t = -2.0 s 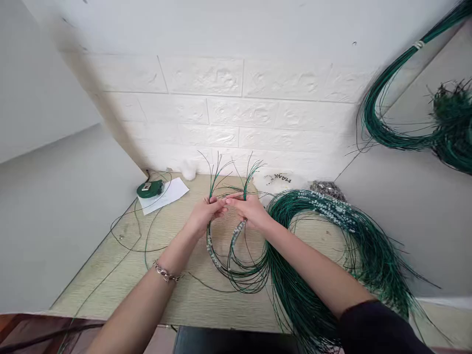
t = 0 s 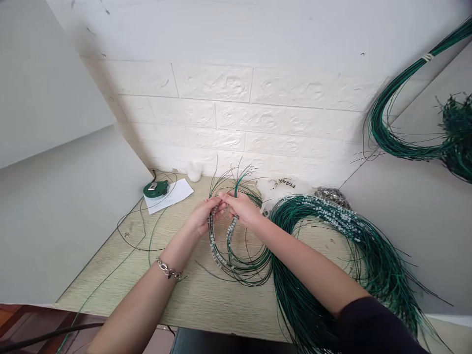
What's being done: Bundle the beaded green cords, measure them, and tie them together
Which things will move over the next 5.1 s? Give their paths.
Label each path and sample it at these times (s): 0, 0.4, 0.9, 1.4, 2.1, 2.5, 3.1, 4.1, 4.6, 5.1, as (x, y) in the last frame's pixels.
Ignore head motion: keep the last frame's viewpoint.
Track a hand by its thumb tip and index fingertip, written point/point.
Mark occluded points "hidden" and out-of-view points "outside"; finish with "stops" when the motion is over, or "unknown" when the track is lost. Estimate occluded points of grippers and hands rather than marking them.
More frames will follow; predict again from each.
small bundle of beaded green cords: (232, 253) (233, 250) (237, 255) (238, 255) (238, 251) (241, 256) (243, 254) (247, 254) (247, 255) (245, 249)
left hand: (221, 198)/(222, 197) (221, 198)/(225, 201) (224, 196)/(229, 196) (226, 199)/(234, 199) (233, 208)/(229, 208) (229, 203)/(225, 205) (224, 197)/(223, 200) stops
right hand: (220, 193)/(220, 200) (249, 178)/(246, 190) (220, 209)/(222, 211) (223, 207)/(223, 211) (231, 196)/(234, 198) (252, 176)/(249, 187) (244, 190)/(243, 201) (265, 168)/(265, 175) (257, 174)/(256, 183) (236, 188)/(237, 197)

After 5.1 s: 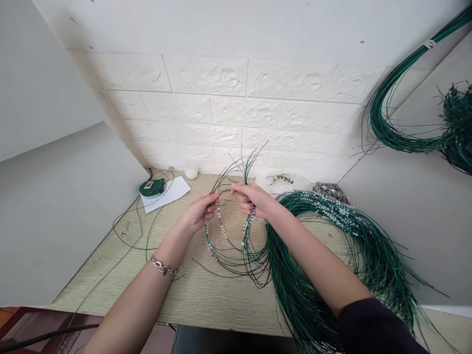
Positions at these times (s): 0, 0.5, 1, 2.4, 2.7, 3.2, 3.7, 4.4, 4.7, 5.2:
small bundle of beaded green cords: (243, 246) (240, 246) (240, 246) (238, 248) (237, 246) (242, 241) (244, 244) (240, 239) (231, 239) (234, 243)
left hand: (221, 194)/(220, 198) (219, 193)/(217, 197) (220, 193)/(217, 198) (223, 196)/(221, 199) (224, 196)/(225, 198) (229, 205)/(229, 199) (225, 201)/(222, 199) (220, 195)/(217, 195) (220, 193)/(224, 195) (215, 187)/(224, 184)
right hand: (232, 185)/(233, 194) (221, 211)/(224, 207) (223, 213)/(223, 211) (217, 212)/(220, 213) (219, 203)/(220, 205) (245, 171)/(249, 176) (293, 153)/(296, 158) (232, 176)/(235, 185) (222, 184)/(221, 193) (212, 203)/(213, 205)

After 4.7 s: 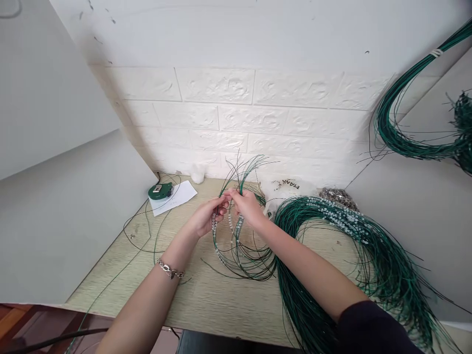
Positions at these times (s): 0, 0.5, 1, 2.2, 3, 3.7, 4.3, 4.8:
small bundle of beaded green cords: (237, 244) (241, 248) (241, 250) (242, 248) (248, 244) (254, 255) (253, 253) (245, 245)
left hand: (227, 198)/(231, 200) (222, 192)/(231, 189) (228, 200)/(234, 194) (230, 202)/(230, 202) (235, 210)/(233, 211) (230, 203)/(227, 204) (227, 200)/(227, 201) (222, 194)/(233, 197)
right hand: (229, 189)/(228, 198) (219, 208)/(220, 210) (222, 204)/(225, 209) (227, 195)/(230, 198) (252, 173)/(255, 179) (296, 172)/(298, 176) (256, 169)/(257, 184) (239, 181)/(238, 197)

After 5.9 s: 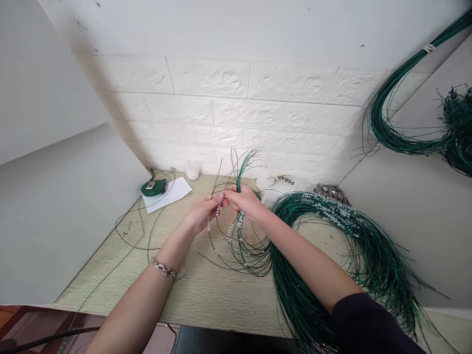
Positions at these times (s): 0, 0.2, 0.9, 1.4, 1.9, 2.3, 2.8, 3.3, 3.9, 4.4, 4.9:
small bundle of beaded green cords: (240, 242) (240, 242) (269, 222) (271, 223) (238, 238) (234, 239) (232, 245) (238, 240) (237, 238) (262, 211) (288, 211)
left hand: (226, 195)/(228, 202) (225, 195)/(227, 202) (222, 193)/(225, 199) (220, 190)/(224, 198) (222, 191)/(226, 199) (211, 186)/(221, 190) (210, 187)/(219, 188) (219, 192)/(223, 196) (221, 200)/(223, 200) (230, 207)/(229, 208) (228, 203)/(230, 205)
right hand: (223, 193)/(226, 198) (221, 192)/(224, 198) (287, 157)/(288, 160) (277, 164)/(277, 165) (221, 185)/(224, 194) (218, 192)/(221, 198) (209, 215)/(211, 217) (221, 193)/(221, 197) (221, 192)/(221, 201) (271, 151)/(270, 157) (288, 167)/(293, 170)

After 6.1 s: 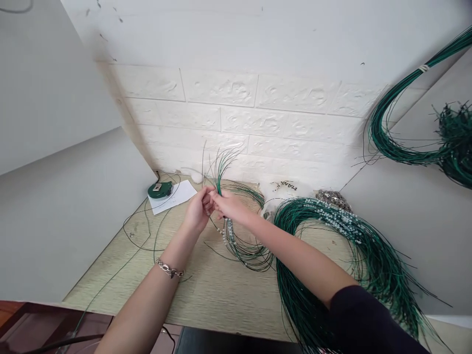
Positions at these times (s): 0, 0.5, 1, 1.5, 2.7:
small bundle of beaded green cords: (232, 239) (230, 240) (226, 237) (227, 237) (196, 219)
left hand: (209, 188)/(214, 191) (214, 187)/(223, 192) (214, 186)/(217, 190) (203, 169)/(206, 183) (150, 148)/(154, 160)
right hand: (210, 190)/(213, 202) (207, 200)/(207, 211) (215, 189)/(216, 197) (231, 195)/(220, 199) (252, 247)/(254, 243)

